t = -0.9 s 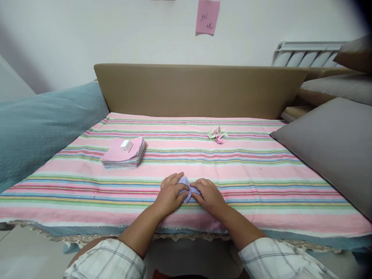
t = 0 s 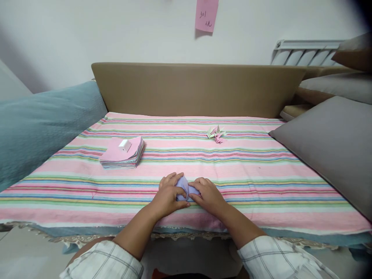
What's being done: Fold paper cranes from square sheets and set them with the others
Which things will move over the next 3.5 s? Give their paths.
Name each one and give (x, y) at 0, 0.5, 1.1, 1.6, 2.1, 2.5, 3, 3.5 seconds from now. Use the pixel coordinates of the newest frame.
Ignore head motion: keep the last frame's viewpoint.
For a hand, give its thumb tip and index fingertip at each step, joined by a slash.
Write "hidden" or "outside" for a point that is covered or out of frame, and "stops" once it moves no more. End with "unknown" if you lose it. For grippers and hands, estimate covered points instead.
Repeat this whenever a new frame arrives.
left hand: (188, 206)/(187, 199) (188, 205)/(188, 195) (189, 195)/(178, 188) (191, 196)/(186, 190) (190, 204)/(190, 192) (192, 203)/(190, 195) (192, 201)/(193, 196) (194, 202)/(197, 196)
right hand: (191, 195)/(188, 185) (191, 195)/(188, 186) (189, 194)/(188, 183) (190, 194)/(188, 184) (190, 195)/(188, 186) (192, 194)/(188, 186) (196, 192)/(190, 186) (198, 181)/(198, 184)

